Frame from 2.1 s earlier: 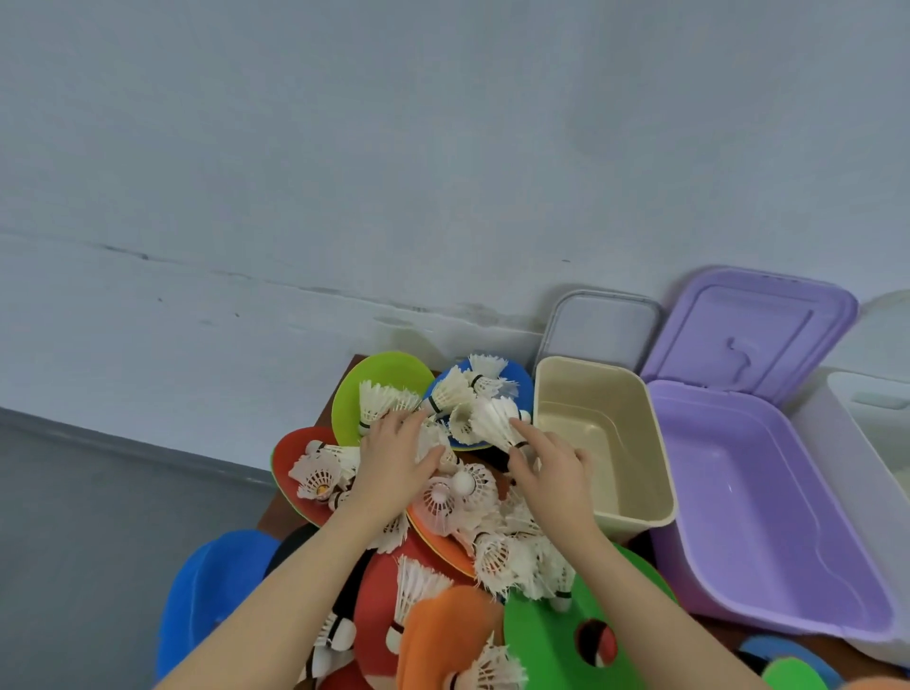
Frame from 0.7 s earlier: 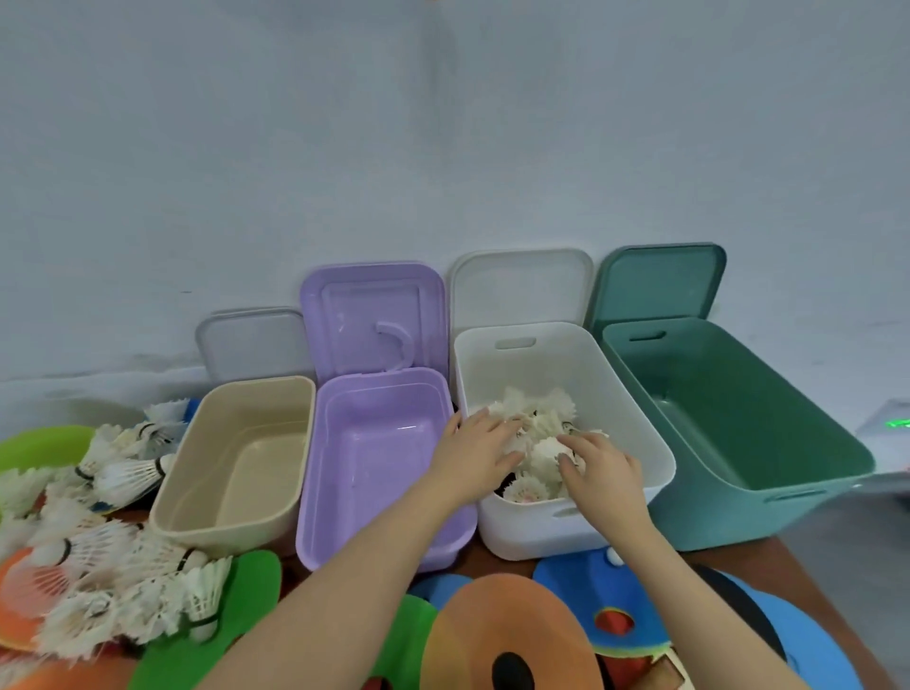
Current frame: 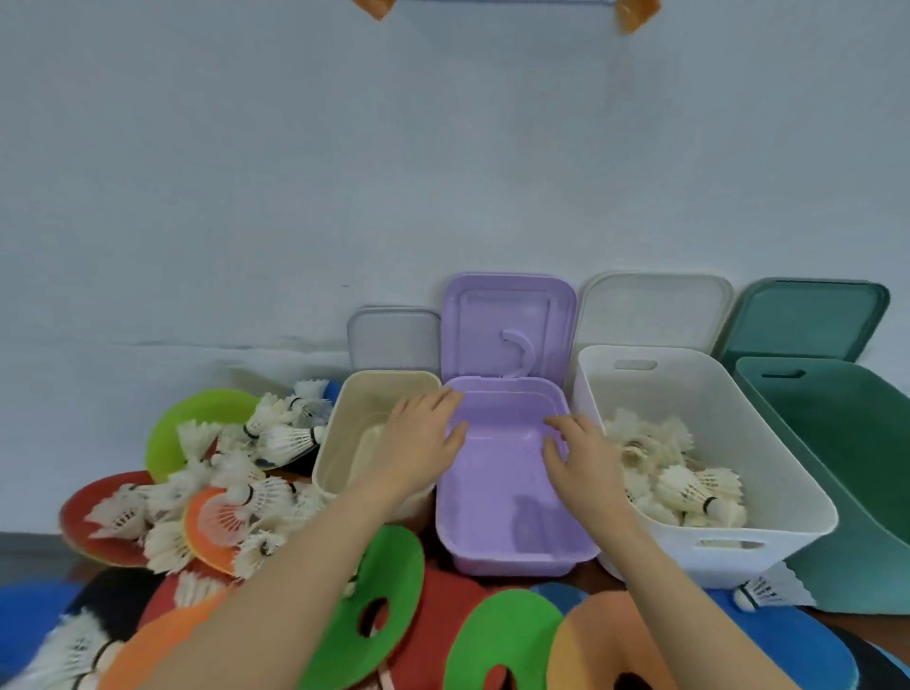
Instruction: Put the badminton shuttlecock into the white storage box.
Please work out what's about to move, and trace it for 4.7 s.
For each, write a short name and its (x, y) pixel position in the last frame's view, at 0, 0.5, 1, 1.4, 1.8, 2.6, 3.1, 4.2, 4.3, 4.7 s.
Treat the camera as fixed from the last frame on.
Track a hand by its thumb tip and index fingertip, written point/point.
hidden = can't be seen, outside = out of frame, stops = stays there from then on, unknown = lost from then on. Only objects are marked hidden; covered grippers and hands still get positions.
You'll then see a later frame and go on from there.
white feather shuttlecock: hidden hidden (246, 495) (258, 429) (417, 386) (625, 402) hidden hidden hidden hidden
white feather shuttlecock: hidden (294, 509) (279, 500) (293, 447) (461, 426) (664, 406) hidden hidden hidden hidden
white feather shuttlecock: (306, 557) (306, 557) (306, 557) (306, 557) hidden hidden hidden (301, 566) (302, 564) (343, 551)
left hand: (467, 419)/(462, 391) (258, 452)/(260, 424) (240, 482)/(249, 467) (240, 441)/(250, 427) (403, 397)/(407, 384) (615, 388)/(604, 356) (537, 395)/(536, 374) (253, 537)/(265, 507) (259, 533)/(272, 509) (272, 515)/(280, 514)
right hand: (547, 438)/(544, 423) (314, 455)/(313, 435) (285, 493)/(286, 499) (305, 452)/(302, 452) (470, 425)/(468, 423) (670, 391)/(668, 380) (607, 408)/(600, 395) (292, 525)/(292, 518) (297, 527)/(293, 528) (344, 519)/(336, 522)

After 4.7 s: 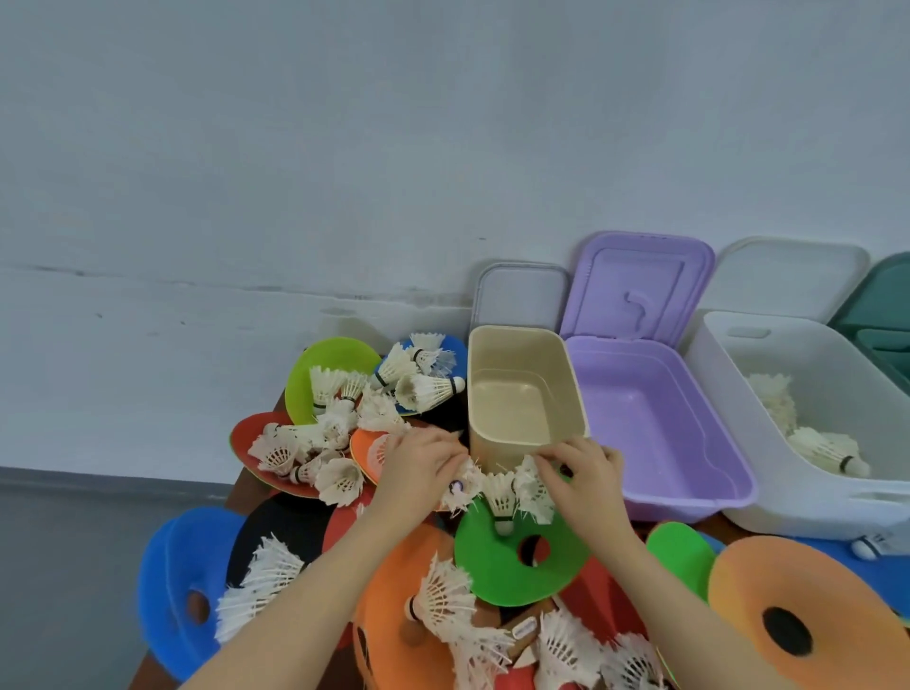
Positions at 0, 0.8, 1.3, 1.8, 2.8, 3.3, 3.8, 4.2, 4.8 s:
white feather shuttlecock: (462, 487) (743, 376) (787, 372) hidden hidden hidden hidden hidden hidden
white feather shuttlecock: (533, 488) (839, 388) (811, 384) hidden hidden hidden hidden hidden hidden
white feather shuttlecock: (434, 391) (434, 391) (434, 391) (434, 391) (434, 391) (441, 356) (477, 351) (572, 350) (845, 384)
white feather shuttlecock: (395, 366) (395, 366) (395, 366) (395, 366) (395, 366) (400, 357) (416, 338) (521, 316) (815, 365)
left hand: (468, 452)/(468, 452) (750, 345)/(736, 353) (793, 341)/(776, 344) (741, 353)/(723, 345) (405, 355)/(403, 336) (406, 356)/(396, 335) (420, 342)/(407, 319) (533, 321)/(520, 294) (832, 374)/(809, 342)
right hand: (534, 459)/(530, 461) (812, 372)/(805, 373) (846, 371)/(836, 368) (801, 377)/(788, 371) (451, 370)/(444, 351) (448, 362)/(445, 348) (481, 361)/(480, 343) (580, 364)/(575, 344) (844, 408)/(856, 377)

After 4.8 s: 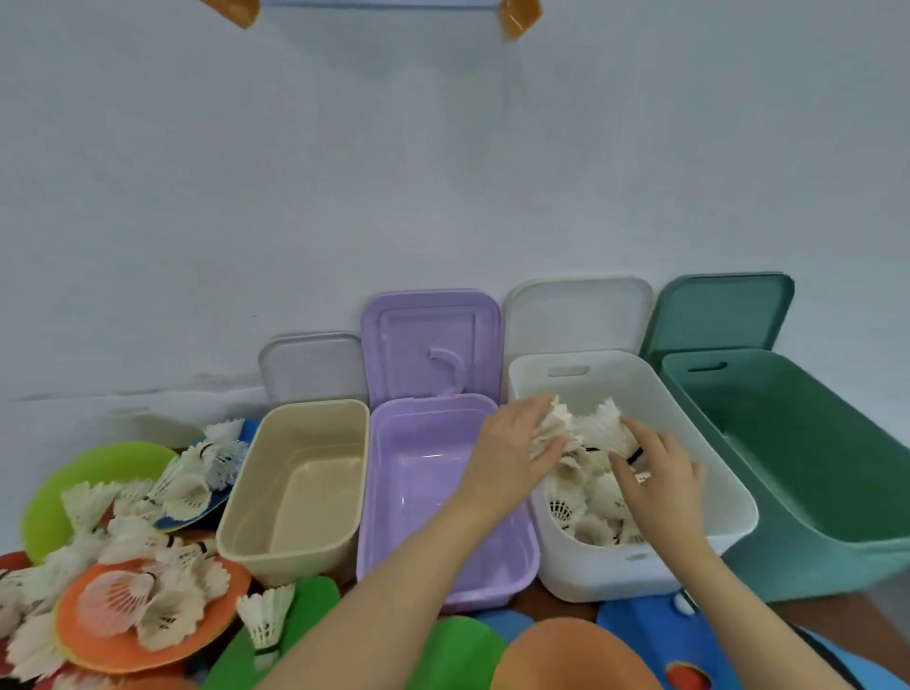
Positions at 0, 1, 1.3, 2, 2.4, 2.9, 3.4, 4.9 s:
white feather shuttlecock: (185, 494) (185, 494) (188, 495) (197, 499) (180, 467) (344, 439) (555, 430) (550, 416)
greyish white shuttlecock: (223, 464) (223, 464) (223, 463) (222, 461) (219, 441) (411, 441) (614, 423) hidden
left hand: (563, 434)/(550, 397) (397, 447)/(400, 442) (249, 452)/(262, 435) (192, 470)/(203, 466) (162, 443)/(173, 445) (327, 414)/(334, 413) (551, 397)/(546, 404) (189, 508)/(208, 486)
right hand: (612, 459)/(619, 423) (462, 445)/(460, 432) (328, 445)/(329, 429) (223, 438)/(220, 443) (221, 411)/(222, 416) (424, 418)/(417, 414) (636, 405)/(627, 397) (277, 491)/(276, 487)

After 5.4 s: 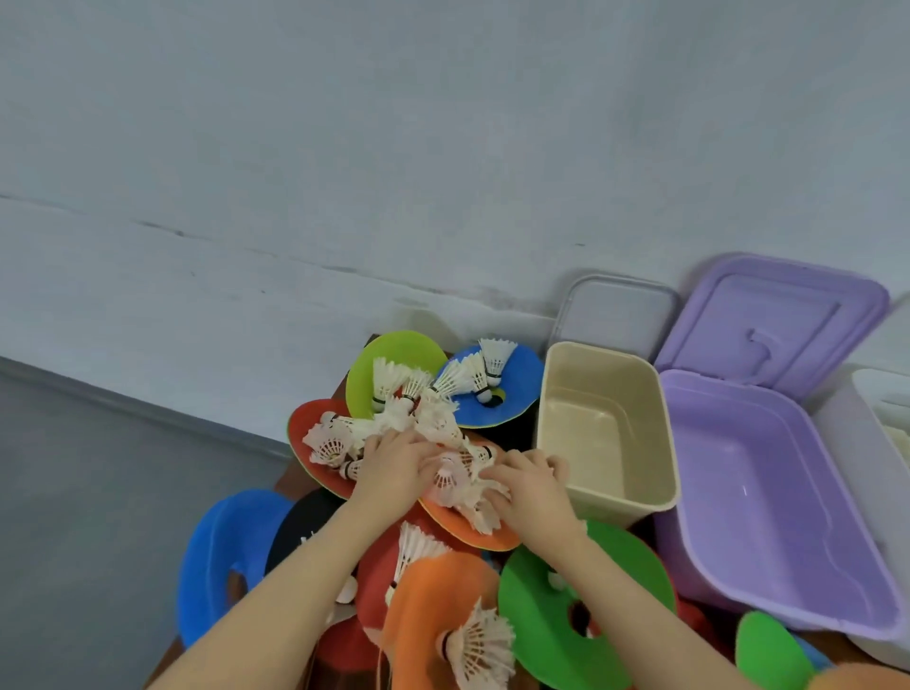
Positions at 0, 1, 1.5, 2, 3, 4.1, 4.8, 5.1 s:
translucent plastic shuttlecock: (446, 478) (743, 438) outside outside stops
white feather shuttlecock: (482, 504) (809, 474) outside hidden hidden hidden hidden hidden
white feather shuttlecock: (477, 485) (477, 485) (477, 485) (477, 485) (480, 487) (537, 482) outside outside
white feather shuttlecock: (473, 457) (473, 457) (473, 457) (473, 457) (465, 458) (508, 431) (865, 434) outside
left hand: (442, 451)/(448, 441) (760, 404)/(746, 402) outside outside (459, 440)/(465, 423) (508, 406)/(508, 408) (882, 406)/(863, 403) outside
right hand: (485, 480)/(476, 469) (861, 454)/(842, 456) outside outside (506, 480)/(498, 457) (575, 463)/(564, 450) outside outside

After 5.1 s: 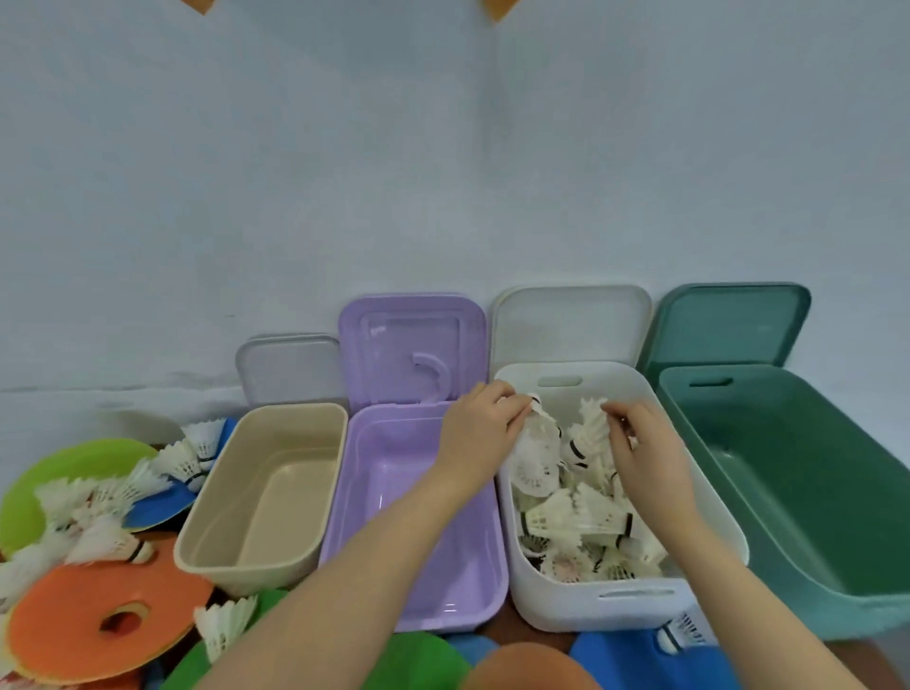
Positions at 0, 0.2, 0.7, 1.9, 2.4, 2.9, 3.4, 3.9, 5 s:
white feather shuttlecock: (108, 542) (108, 542) (108, 542) (108, 542) (117, 561) (100, 559) (310, 469) (571, 417) hidden
white feather shuttlecock: hidden hidden hidden (4, 555) (34, 551) outside (203, 420) (503, 408) hidden
left hand: (528, 405)/(526, 408) (537, 407)/(536, 398) (515, 426)/(511, 410) outside/(13, 550) (39, 561)/(45, 560) outside (199, 435)/(210, 430) (505, 407)/(504, 409) (361, 416)/(364, 402)
right hand: (611, 420)/(603, 405) (613, 425)/(606, 416) (579, 450)/(573, 439) (83, 544)/(91, 521) (95, 545)/(102, 539) (92, 529)/(87, 522) (318, 456)/(301, 449) (594, 399)/(586, 391) (431, 411)/(427, 400)

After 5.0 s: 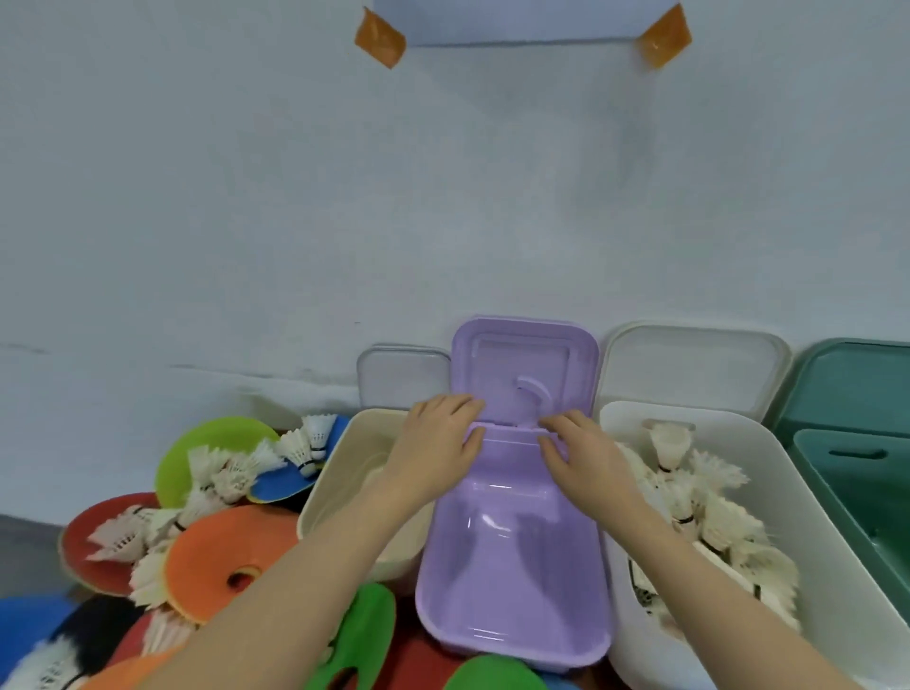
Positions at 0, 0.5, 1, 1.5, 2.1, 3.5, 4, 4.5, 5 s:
white feather shuttlecock: (318, 434) (318, 434) (318, 434) (312, 435) (353, 421) (724, 507) hidden hidden hidden
white feather shuttlecock: (264, 458) (264, 458) (264, 458) (267, 449) (287, 409) (627, 453) hidden hidden hidden
left hand: (482, 430)/(479, 417) (276, 438)/(287, 421) (256, 447)/(258, 421) (270, 445)/(271, 424) (289, 408)/(298, 387) (674, 494)/(655, 446) (511, 465)/(505, 461) (283, 435)/(291, 426) (207, 459)/(208, 446)
right hand: (543, 436)/(539, 424) (346, 436)/(343, 429) (301, 428)/(306, 402) (315, 428)/(307, 420) (362, 419)/(353, 406) (728, 513)/(718, 488) (584, 484)/(573, 468) (355, 435)/(352, 433) (280, 446)/(285, 425)

